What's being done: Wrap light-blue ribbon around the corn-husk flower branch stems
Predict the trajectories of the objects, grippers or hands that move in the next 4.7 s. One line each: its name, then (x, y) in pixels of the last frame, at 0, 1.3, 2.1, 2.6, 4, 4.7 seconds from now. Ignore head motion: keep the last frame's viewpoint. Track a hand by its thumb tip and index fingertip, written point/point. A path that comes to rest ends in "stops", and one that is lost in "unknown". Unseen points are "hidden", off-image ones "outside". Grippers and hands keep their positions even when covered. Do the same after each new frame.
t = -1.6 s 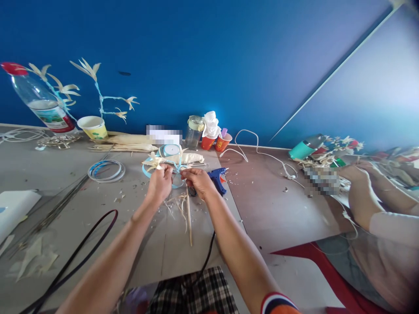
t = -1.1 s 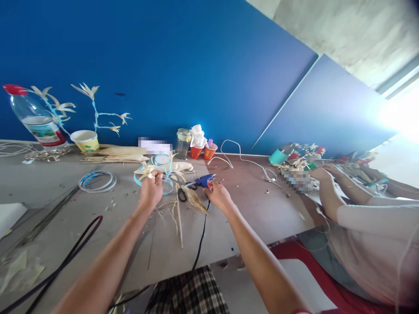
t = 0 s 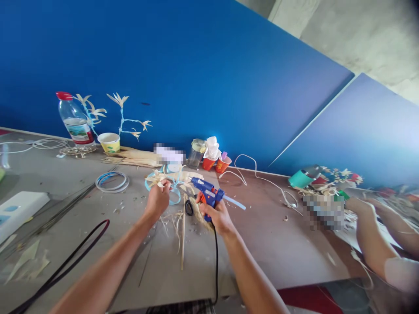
blue hot glue gun: (208, 194) (192, 203) (190, 204) (199, 199) (217, 191) (218, 199)
corn-husk flower branch: (166, 179) (168, 182) (169, 182) (169, 181) (178, 184) (181, 185)
left hand: (168, 184)/(171, 188) (171, 186)/(172, 191) (170, 186)/(172, 191) (169, 185)/(172, 189) (178, 187)/(178, 190) (183, 190)/(183, 194)
right hand: (200, 204)/(199, 198) (186, 210)/(188, 210) (185, 211)/(189, 211) (192, 206)/(194, 203) (212, 197)/(209, 192) (187, 193)/(190, 196)

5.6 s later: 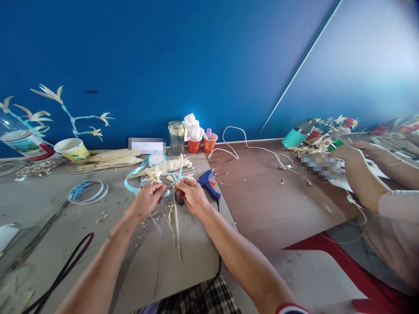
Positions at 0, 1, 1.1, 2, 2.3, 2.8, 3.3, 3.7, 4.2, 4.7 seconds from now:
corn-husk flower branch: (168, 177) (165, 180) (166, 180) (165, 181) (161, 178) (158, 176) (165, 179) (166, 180) (168, 180) (170, 185)
light-blue ribbon: (130, 181) (132, 177) (132, 178) (134, 176) (138, 171) (139, 170) (130, 178) stops
left hand: (168, 185)/(163, 197) (170, 187)/(171, 188) (168, 187)/(168, 187) (168, 185)/(165, 185) (162, 181)/(159, 181) (158, 179)/(155, 181) (168, 184)/(166, 185) (168, 185)/(168, 185) (170, 188)/(170, 184) (161, 190)/(171, 185)
right hand: (175, 183)/(179, 187) (174, 188)/(179, 186) (173, 190)/(177, 188) (175, 188)/(176, 187) (174, 185)/(180, 188) (175, 196)/(178, 189) (175, 181)/(175, 185) (173, 184)/(176, 187) (174, 183)/(178, 187) (180, 181)/(184, 185)

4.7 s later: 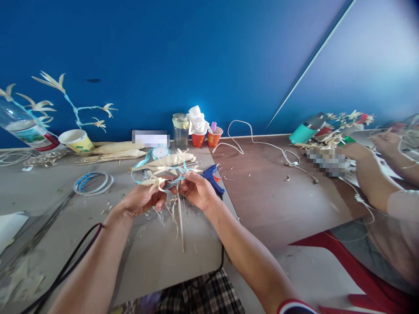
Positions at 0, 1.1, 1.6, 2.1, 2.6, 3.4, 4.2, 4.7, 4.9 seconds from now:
left hand: (166, 183)/(175, 179) (176, 184)/(173, 186) (175, 186)/(172, 185) (173, 186)/(171, 184) (172, 188)/(172, 187) (172, 177)/(172, 182) (160, 170)/(156, 158) (182, 184)/(183, 177) (180, 181)/(180, 175)
right hand: (185, 174)/(188, 178) (181, 175)/(184, 179) (181, 174)/(181, 181) (179, 179)/(180, 181) (173, 184)/(177, 183) (174, 182)/(177, 184) (185, 177)/(190, 176) (186, 175)/(188, 175) (182, 175)/(184, 176)

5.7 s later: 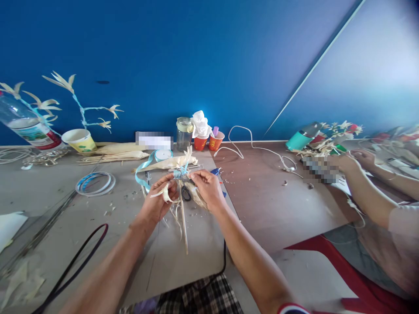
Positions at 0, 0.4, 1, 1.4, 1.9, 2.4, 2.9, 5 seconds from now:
corn-husk flower branch: (178, 175) (179, 177) (181, 180) (182, 182) (181, 180) (185, 182) (186, 183) (155, 173)
light-blue ribbon: (139, 174) (136, 175) (136, 175) (140, 174) (142, 173) (146, 174) (159, 172) (173, 166)
left hand: (176, 181)/(176, 177) (178, 179)/(174, 183) (180, 182)/(178, 183) (179, 184)/(178, 184) (182, 187)/(180, 187) (188, 187)/(188, 186) (188, 186)/(186, 190) (162, 174)/(158, 177)
right hand: (192, 175)/(189, 176) (201, 166)/(196, 168) (182, 158)/(176, 157) (183, 178)/(175, 173) (182, 171)/(174, 169) (180, 170)/(170, 172) (189, 172)/(178, 176) (192, 190)/(191, 196)

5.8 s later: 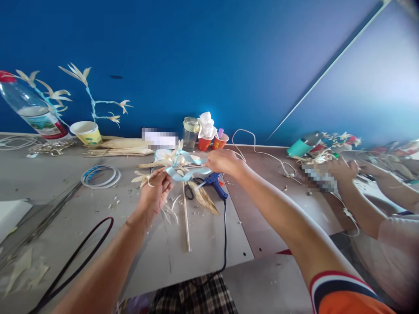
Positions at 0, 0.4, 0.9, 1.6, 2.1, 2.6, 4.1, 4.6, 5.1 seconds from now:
corn-husk flower branch: (166, 167) (170, 166) (166, 166) (175, 171) (183, 172) stops
light-blue ribbon: (191, 167) (179, 181) (195, 169) (191, 173) (199, 167) stops
left hand: (171, 172)/(167, 172) (175, 172)/(172, 172) (171, 170)/(169, 169) (178, 174)/(177, 173) (185, 177)/(183, 174) (185, 177)/(182, 178) (184, 178)/(180, 180) (187, 177)/(185, 184) (185, 177)/(186, 176)
right hand: (203, 162)/(208, 163) (182, 165)/(182, 157) (219, 148)/(219, 140) (181, 176)/(179, 177) (185, 175)/(186, 180) (189, 179)/(187, 183) (183, 176)/(183, 177) (186, 175)/(186, 176) (185, 176)/(182, 176)

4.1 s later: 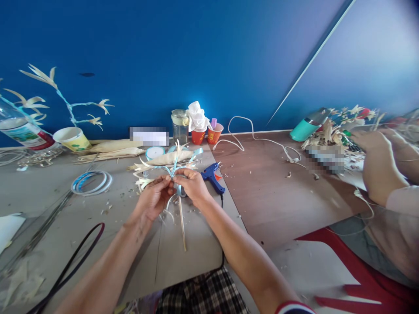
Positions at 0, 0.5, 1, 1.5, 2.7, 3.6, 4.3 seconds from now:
corn-husk flower branch: (170, 171) (173, 170) (172, 169) (173, 169) (172, 168) (168, 162) (173, 164)
left hand: (173, 177)/(170, 180) (175, 177)/(175, 183) (173, 177)/(176, 175) (173, 175)/(173, 176) (173, 177)/(176, 177) (167, 171)/(168, 174) (168, 174)/(168, 175)
right hand: (171, 176)/(173, 176) (173, 174)/(174, 175) (174, 175)/(170, 175) (173, 175)/(172, 174) (174, 177)/(168, 178) (185, 168)/(178, 167) (182, 171)/(177, 171)

